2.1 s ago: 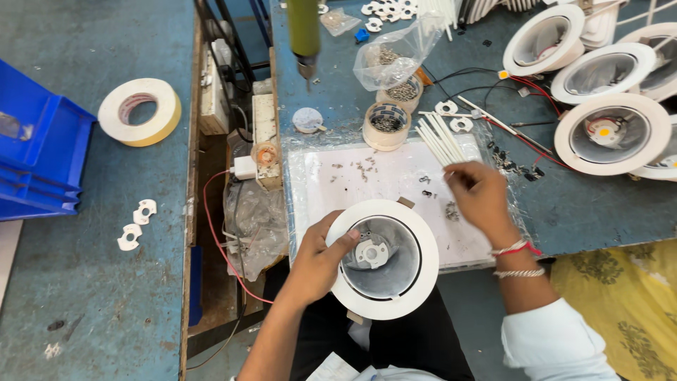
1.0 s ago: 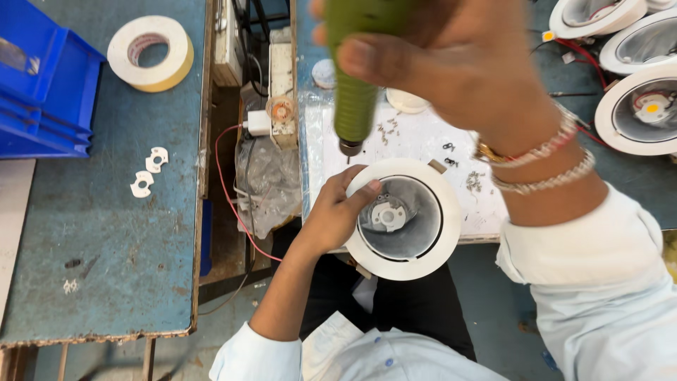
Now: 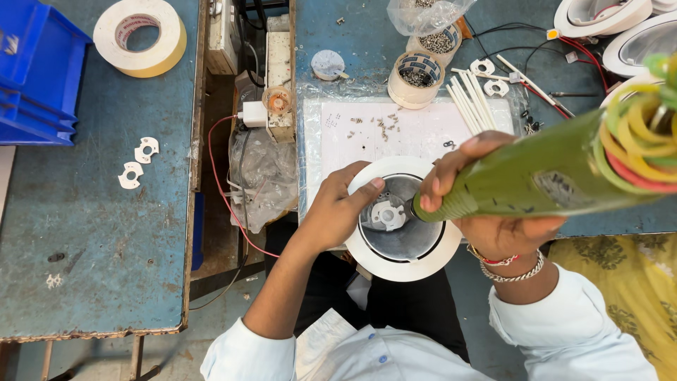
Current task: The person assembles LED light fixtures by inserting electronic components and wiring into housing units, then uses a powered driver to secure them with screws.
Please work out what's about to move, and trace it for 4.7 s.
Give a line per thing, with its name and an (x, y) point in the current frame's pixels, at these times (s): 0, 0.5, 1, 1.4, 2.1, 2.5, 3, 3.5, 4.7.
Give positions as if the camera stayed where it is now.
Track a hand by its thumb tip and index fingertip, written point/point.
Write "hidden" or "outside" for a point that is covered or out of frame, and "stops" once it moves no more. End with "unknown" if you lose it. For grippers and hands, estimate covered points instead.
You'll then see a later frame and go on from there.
white round downlight housing: (402, 218) (403, 219) (398, 218) (397, 220) (403, 221) (403, 221) (409, 235) (415, 236) (424, 236)
green electric screwdriver: (540, 175) (540, 175) (499, 206) (484, 203) (544, 189) (539, 189) (576, 162) (550, 156) outside
white plastic LED holder ring: (387, 215) (387, 215) (387, 215) (387, 215) (387, 215) (387, 215) hidden hidden (425, 236)
left hand: (381, 183)/(385, 179) (380, 183)/(383, 180) (381, 180)/(381, 174) (379, 181)/(381, 174) (382, 184)/(384, 178) (386, 184)/(386, 176) (396, 217)/(389, 209) (401, 215)/(397, 209) (410, 257)/(420, 222)
right hand: (563, 221)/(466, 150) (578, 228)/(475, 151) (524, 252)/(429, 176) (503, 252)/(419, 179) (581, 244)/(470, 159) (575, 241)/(478, 158) (660, 223)/(520, 133) (612, 212)/(496, 133) (618, 94)/outside

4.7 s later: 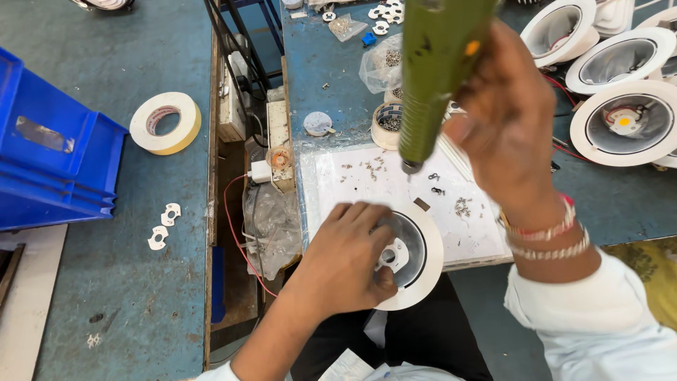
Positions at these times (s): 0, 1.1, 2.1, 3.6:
green electric screwdriver: (439, 58) (374, 46) stops
white plastic LED holder ring: (392, 255) (395, 242) (400, 234) (429, 160)
left hand: (381, 275)/(386, 242) (393, 252)/(383, 231) (387, 237)/(389, 223) (361, 225)/(359, 207)
right hand: (462, 123)/(459, 44) (410, 261)/(400, 232) (397, 252)/(395, 222) (418, 132)/(420, 116)

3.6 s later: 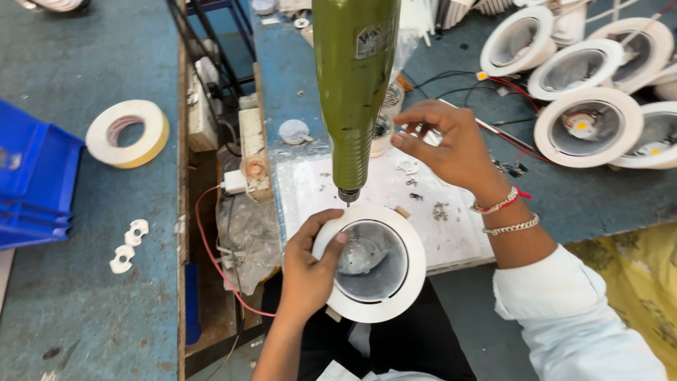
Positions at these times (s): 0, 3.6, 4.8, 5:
white round downlight housing: (369, 264) (363, 248) stops
small paste applicator stick: (307, 138) hidden hidden (276, 139)
left hand: (345, 237)/(342, 217) (355, 267)/(356, 259) (356, 271)/(355, 267) (363, 271)/(361, 265)
right hand: (397, 141)/(398, 125) (400, 292)/(392, 285) (293, 125)/(289, 124) (293, 130)/(290, 129)

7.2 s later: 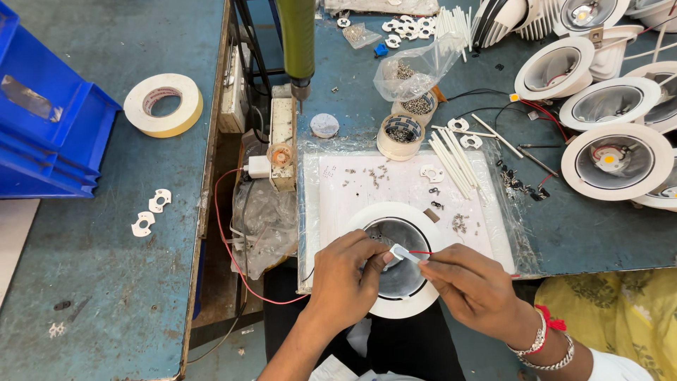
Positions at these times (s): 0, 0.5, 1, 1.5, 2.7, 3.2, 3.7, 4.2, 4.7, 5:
LED chip with red and black wires: (399, 252) (397, 250) (398, 252) (400, 254) (400, 257) (388, 257) (378, 262) (376, 261) (372, 263) (370, 262)
small paste applicator stick: (410, 257) (414, 253) (409, 256) hidden (333, 133) stops
left hand: (386, 254)/(386, 253) (382, 252)/(385, 250) (384, 257)/(383, 254) (380, 257)/(382, 254) (380, 260)/(382, 250) (405, 294)/(382, 286) (397, 335)/(369, 288) (376, 296)/(373, 286) (384, 316)/(396, 256) (384, 316)/(399, 257)
right hand: (426, 274)/(423, 261) (436, 267)/(435, 254) (431, 275)/(420, 260) (462, 222)/(454, 218) (423, 275)/(411, 241) (407, 246)/(409, 238) (396, 245)/(398, 241) (392, 242)/(397, 238) (460, 173)/(456, 158) (463, 155)/(461, 139)

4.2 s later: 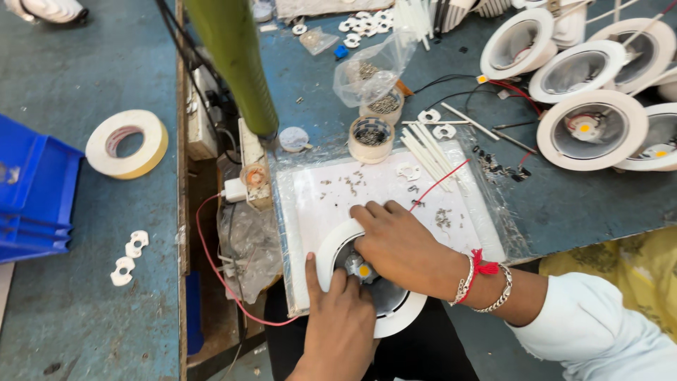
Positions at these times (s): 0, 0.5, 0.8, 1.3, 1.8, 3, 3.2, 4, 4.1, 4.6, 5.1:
white plastic LED holder ring: (444, 131) (444, 131) (442, 135) (443, 140) (454, 143) (436, 259) (392, 279) (354, 266) (356, 262) (355, 265) (354, 268)
left hand: (362, 313)/(358, 303) (372, 334)/(375, 271) (371, 334)/(378, 271) (377, 344)/(381, 264) (378, 350)/(381, 265) (394, 349)/(365, 241) (385, 300)/(366, 261) (354, 269)/(349, 273) (353, 270)/(347, 269) (384, 360)/(346, 300) (358, 358)/(344, 298)
right hand: (368, 257)/(374, 251) (435, 170)/(428, 155) (437, 149)/(432, 132) (444, 144)/(443, 132) (469, 154)/(466, 145) (461, 263)/(456, 252) (420, 284)/(411, 271) (371, 282)/(359, 242) (372, 279)/(363, 242) (357, 282)/(349, 264) (363, 277)/(353, 265)

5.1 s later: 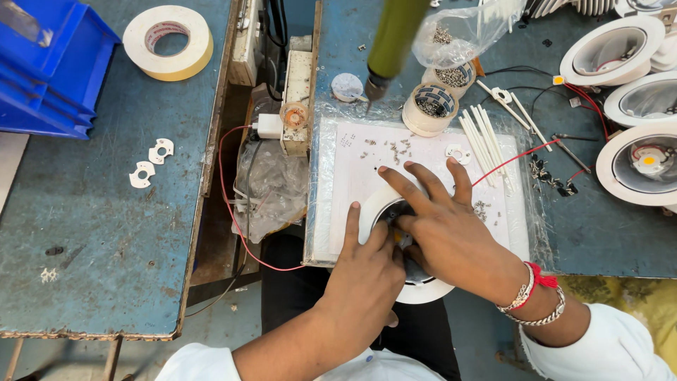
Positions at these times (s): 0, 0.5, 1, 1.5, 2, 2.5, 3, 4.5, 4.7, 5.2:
white round downlight housing: (413, 243) (413, 243) (413, 243) (413, 243) (412, 246) (413, 250) (414, 251) (408, 253) (409, 253) (400, 257)
LED chip with red and black wires: (398, 237) (398, 240) (397, 240) (396, 240) (395, 240) (395, 242) (395, 242) (392, 242) (392, 242) (386, 245)
left hand: (384, 325)/(383, 264) (382, 326)/(383, 262) (388, 324)/(388, 260) (388, 317)/(386, 270) (385, 311)/(391, 259) (391, 325)/(409, 248) (388, 318)/(409, 247) (386, 311)/(413, 246) (386, 309)/(412, 248) (385, 314)/(408, 252)
right hand: (411, 249)/(403, 234) (413, 247)/(408, 234) (413, 249)/(408, 239) (413, 241)/(408, 235) (514, 236)/(528, 226) (506, 239)/(516, 229) (500, 241)/(506, 232) (478, 213)/(479, 209) stops

